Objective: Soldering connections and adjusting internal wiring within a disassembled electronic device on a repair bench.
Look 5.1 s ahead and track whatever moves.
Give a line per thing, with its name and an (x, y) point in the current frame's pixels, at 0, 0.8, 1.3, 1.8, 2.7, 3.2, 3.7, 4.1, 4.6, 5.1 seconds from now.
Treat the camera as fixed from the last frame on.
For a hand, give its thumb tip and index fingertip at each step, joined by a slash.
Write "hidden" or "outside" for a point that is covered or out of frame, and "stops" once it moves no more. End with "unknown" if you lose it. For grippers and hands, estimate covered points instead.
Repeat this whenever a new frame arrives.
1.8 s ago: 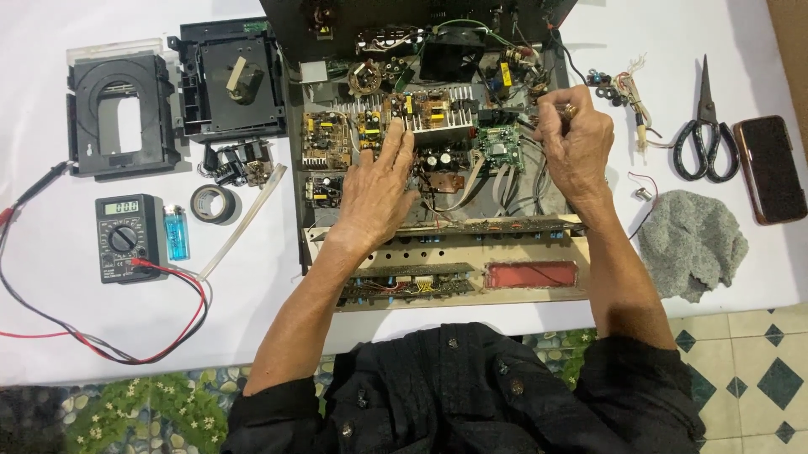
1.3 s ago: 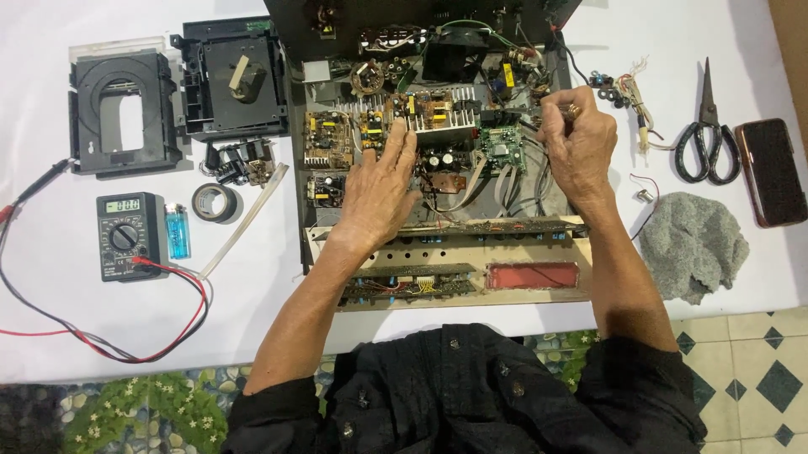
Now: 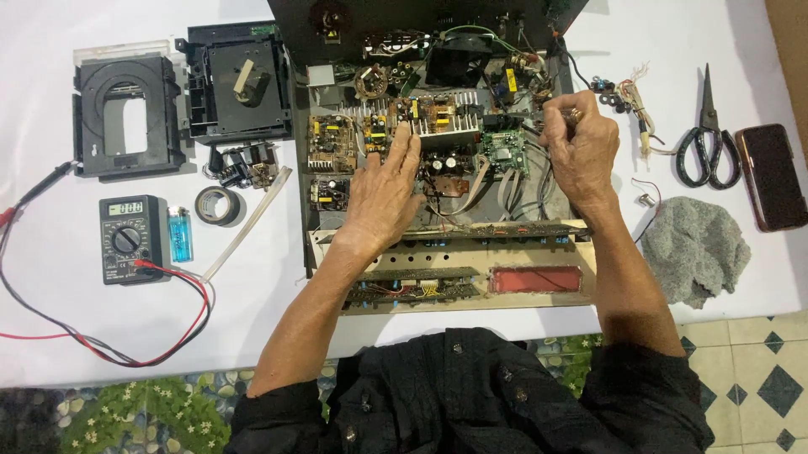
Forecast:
screwdriver with amber handle: (572, 116) (572, 118) (573, 120) (563, 107) (523, 166) (521, 168) stops
right hand: (549, 105)/(549, 108) (550, 108)/(550, 108) (551, 108)/(550, 110) (543, 103)/(545, 104) (503, 164)/(513, 159) stops

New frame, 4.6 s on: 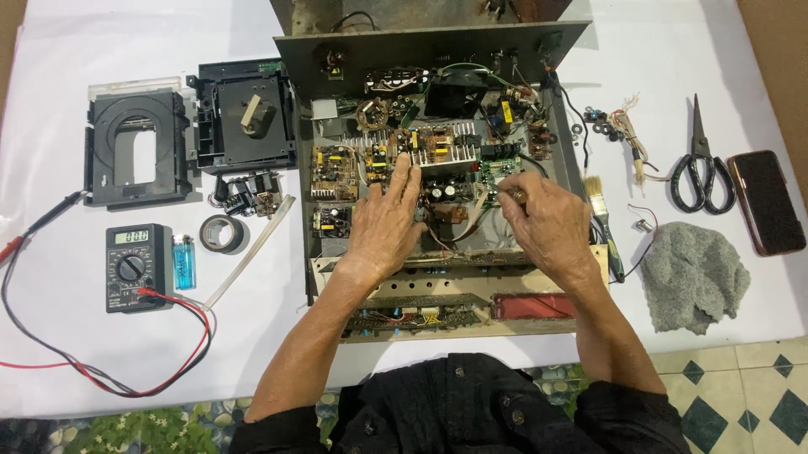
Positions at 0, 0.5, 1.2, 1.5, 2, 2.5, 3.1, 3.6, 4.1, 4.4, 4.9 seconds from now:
screwdriver with amber handle: (518, 195) (514, 198) (514, 198) (517, 196) (550, 197) (541, 195) (535, 194) (530, 197) (530, 195) (521, 196) (541, 191)
left hand: (418, 229)/(414, 171) (421, 226)/(415, 167) (419, 228)/(415, 170) (419, 228)/(415, 169) (418, 228)/(415, 169) (419, 228)/(415, 169) (419, 229)/(416, 171) (420, 229)/(415, 171) (419, 228)/(415, 171) (416, 227)/(416, 170) (401, 229)/(399, 172)
right hand: (498, 195)/(507, 188) (498, 198)/(506, 191) (497, 199)/(505, 192) (498, 198)/(505, 191) (529, 192)/(519, 189) (518, 183)/(517, 184) (513, 191)/(512, 186) (509, 186)/(507, 183) (511, 189)/(511, 187) (504, 196)/(510, 193) (524, 181)/(522, 185)

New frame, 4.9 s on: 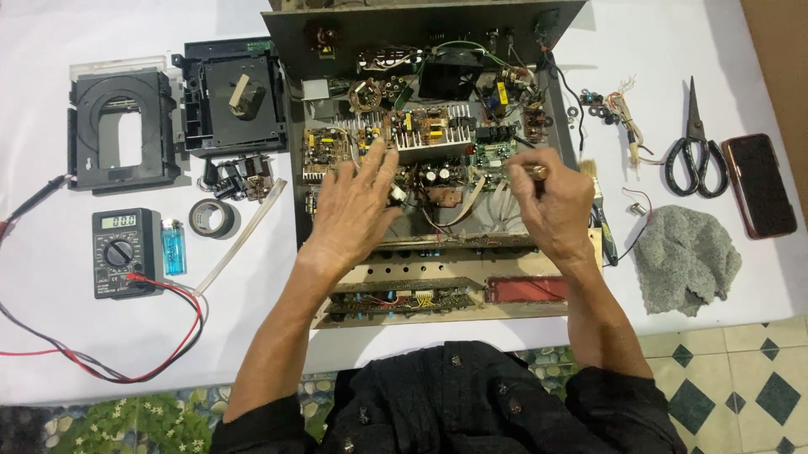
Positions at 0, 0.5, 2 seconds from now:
screwdriver with amber handle: (535, 172) (558, 169) (506, 182)
left hand: (394, 212)/(392, 152) (361, 224)/(345, 182) (352, 251)/(329, 213)
right hand: (518, 161)/(516, 165) (536, 153)/(530, 165) (486, 186)/(486, 171)

